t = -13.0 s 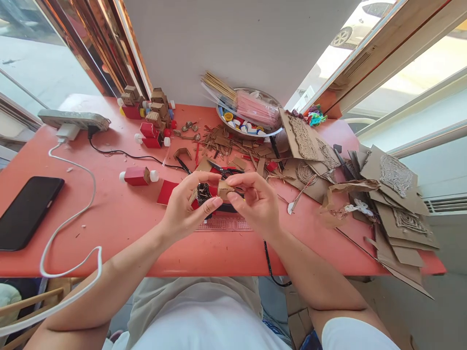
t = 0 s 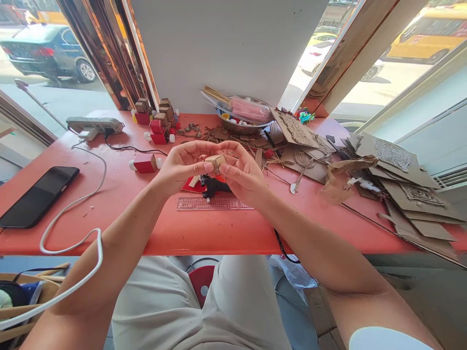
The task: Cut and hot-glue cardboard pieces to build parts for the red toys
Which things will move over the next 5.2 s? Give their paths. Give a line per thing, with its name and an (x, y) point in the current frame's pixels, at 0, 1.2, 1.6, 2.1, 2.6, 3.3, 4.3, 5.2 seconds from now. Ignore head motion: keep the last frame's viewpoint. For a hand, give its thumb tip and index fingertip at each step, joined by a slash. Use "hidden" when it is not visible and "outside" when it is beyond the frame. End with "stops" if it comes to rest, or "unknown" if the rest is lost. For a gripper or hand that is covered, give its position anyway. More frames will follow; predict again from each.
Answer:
small folded brown cardboard piece: (215, 164) (139, 153) (140, 155) (140, 155) (140, 155) (140, 155) (142, 154) (134, 150)
black hot glue gun: (214, 186) (214, 186) (214, 186) (214, 186) (222, 181) (256, 115) (160, 137) (167, 149)
left hand: (217, 164)/(217, 150) (142, 159)/(145, 148) (130, 147)/(132, 133) (122, 126)/(109, 125) (123, 127)/(118, 132) (110, 124)/(108, 136) (147, 161)/(148, 154) (141, 155)/(143, 148)
right hand: (218, 165)/(215, 150) (208, 158)/(220, 165) (209, 159)/(220, 166) (209, 168)/(212, 169) (224, 186)/(217, 177) (240, 124)/(246, 123) (148, 137)/(172, 158) (155, 157)/(173, 172)

